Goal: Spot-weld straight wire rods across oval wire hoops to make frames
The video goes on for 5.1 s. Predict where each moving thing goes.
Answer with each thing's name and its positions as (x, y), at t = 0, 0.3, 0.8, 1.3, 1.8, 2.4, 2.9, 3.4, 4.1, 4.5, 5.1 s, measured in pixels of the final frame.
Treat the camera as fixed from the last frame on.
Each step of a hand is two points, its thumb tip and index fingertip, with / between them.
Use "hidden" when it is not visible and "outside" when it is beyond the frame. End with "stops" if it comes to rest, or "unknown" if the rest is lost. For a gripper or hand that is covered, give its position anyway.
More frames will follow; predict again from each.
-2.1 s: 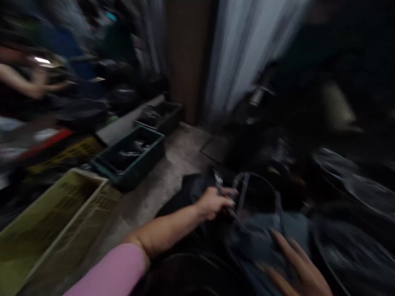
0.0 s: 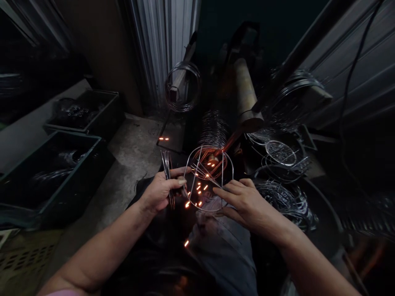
wire hoop with cross rods: (209, 179) (205, 179) (191, 192) (188, 202) (212, 214) (207, 211) (206, 213) (206, 203) (212, 182) (213, 181) (215, 197)
bunch of wire hoops: (167, 174) (161, 182) (170, 189) (165, 190) (179, 192) (185, 203) (175, 192) (170, 183) (171, 169) (171, 168) (183, 163)
bunch of straight wire rods: (205, 175) (193, 160) (173, 174) (176, 171) (223, 178) (220, 184) (249, 199) (227, 185) (239, 159) (238, 159) (237, 179)
left hand: (186, 181)/(190, 169) (179, 186)/(182, 176) (189, 198)/(192, 201) (183, 196)/(189, 206) (196, 222)/(203, 205) (210, 233)/(212, 218) (194, 209)/(197, 204) (189, 198)/(194, 193) (192, 177)/(196, 172) (193, 175)/(197, 170) (209, 181)/(206, 173)
right hand: (221, 207)/(214, 193) (214, 189)/(204, 181) (187, 186)/(190, 186) (189, 193)/(192, 193) (220, 198)/(225, 200) (217, 195)/(220, 197) (234, 214)/(235, 209) (218, 196)/(216, 197) (222, 171)/(226, 175) (222, 169)/(227, 173) (235, 189)/(232, 187)

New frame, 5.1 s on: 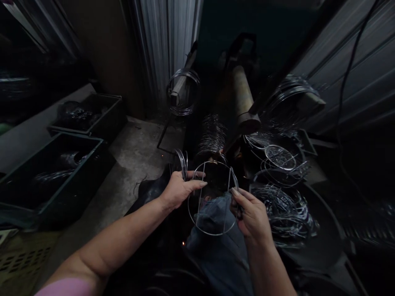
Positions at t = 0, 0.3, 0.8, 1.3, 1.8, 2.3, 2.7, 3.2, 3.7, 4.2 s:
wire hoop with cross rods: (213, 198) (226, 193) (231, 187) (207, 170) hidden hidden hidden hidden hidden hidden
wire hoop with cross rods: hidden hidden hidden hidden (186, 211) (214, 211) (205, 208) (213, 205) (226, 193) (232, 185)
bunch of wire hoops: (182, 164) (195, 159) (199, 156) (160, 192) (160, 203) (183, 196) (178, 193) (178, 187) (189, 175) (196, 168)
bunch of straight wire rods: (235, 182) (248, 182) (254, 179) (226, 186) (204, 192) (243, 196) (246, 216) (193, 197) (202, 184) (208, 175)
left hand: (207, 183)/(205, 175) (221, 176)/(217, 171) (224, 169)/(221, 165) (176, 196)/(183, 184) (177, 207)/(185, 193) (194, 219)/(195, 193) (192, 212)/(194, 192) (195, 209)/(197, 188) (206, 197)/(208, 177) (211, 188)/(214, 171)
right hand: (233, 191)/(230, 189) (246, 187)/(245, 186) (251, 183)/(250, 182) unknown

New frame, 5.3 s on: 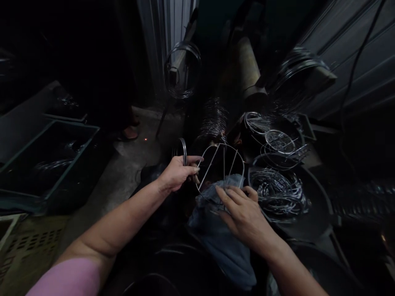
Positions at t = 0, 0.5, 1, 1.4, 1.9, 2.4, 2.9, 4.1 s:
wire hoop with cross rods: (220, 175) (206, 175) (206, 166) (208, 163) (210, 164) (207, 203) (209, 182) (214, 166)
bunch of wire hoops: (183, 153) (166, 158) (166, 151) (166, 148) (166, 153) (179, 178) (171, 164) (175, 149)
bunch of straight wire rods: (226, 169) (208, 168) (207, 161) (208, 156) (212, 158) (212, 172) (227, 167) (223, 143)
left hand: (201, 169)/(204, 159) (186, 175)/(189, 163) (184, 164)/(187, 153) (185, 159)/(189, 149) (186, 165)/(191, 153) (185, 175)/(192, 174) (192, 177)/(193, 167) (196, 158)/(198, 150)
right hand: (224, 206)/(215, 189) (217, 202)/(208, 187) (216, 190)/(208, 177) (218, 187)/(210, 174) (225, 189)/(214, 177) (219, 192)/(212, 189) (221, 172)/(222, 178) (224, 151)/(227, 156)

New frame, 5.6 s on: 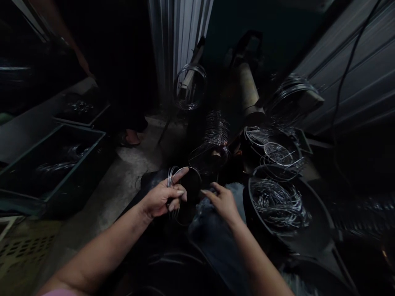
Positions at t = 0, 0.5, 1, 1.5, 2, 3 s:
wire hoop with cross rods: (187, 194) (215, 192) (224, 216) (222, 229) (219, 228) (227, 193)
bunch of wire hoops: (171, 181) (177, 188) (190, 189) (199, 202) (194, 204) (195, 176)
bunch of straight wire rods: (217, 179) (236, 190) (247, 199) (258, 239) (221, 217) (206, 201)
left hand: (182, 194)/(187, 171) (195, 205)/(198, 191) (203, 205)/(207, 193) (204, 222)/(211, 203) (203, 227)/(208, 207) (208, 196)/(211, 179)
right hand: (207, 189)/(209, 187) (227, 188)/(225, 189) (242, 210)/(243, 201) (264, 241)/(259, 224) (228, 220)/(235, 211) (214, 222)/(206, 201)

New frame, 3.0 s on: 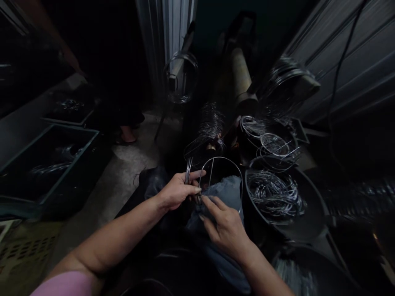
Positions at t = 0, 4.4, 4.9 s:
wire hoop with cross rods: (221, 186) (194, 176) (201, 180)
bunch of wire hoops: (188, 171) (154, 174) (163, 170)
bunch of straight wire rods: (200, 196) (236, 204) (199, 178)
left hand: (202, 190)/(205, 172) (174, 187)/(178, 172) (181, 185)/(185, 171)
right hand: (208, 215)/(200, 195) (234, 216)/(237, 192) (212, 205)/(204, 192)

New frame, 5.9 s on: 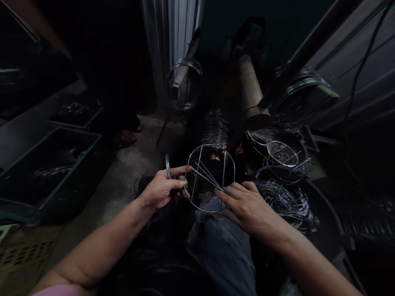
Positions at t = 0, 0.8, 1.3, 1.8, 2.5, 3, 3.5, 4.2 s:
wire hoop with cross rods: (210, 178) (211, 180) (199, 173) (197, 211) (212, 188) (212, 183) (214, 181) (230, 187)
bunch of wire hoops: (168, 168) (164, 186) (160, 200) (157, 191) (169, 172) (170, 167) (173, 168) (192, 161)
bunch of straight wire rods: (207, 175) hidden hidden hidden (230, 165) (230, 161) (230, 160) (253, 174)
left hand: (188, 184)/(191, 169) (182, 196)/(188, 186) (179, 216)/(184, 205) (176, 210)/(183, 197) (191, 184)/(193, 175) (191, 178)/(194, 170) (194, 175)/(197, 167) (210, 174)/(213, 167)

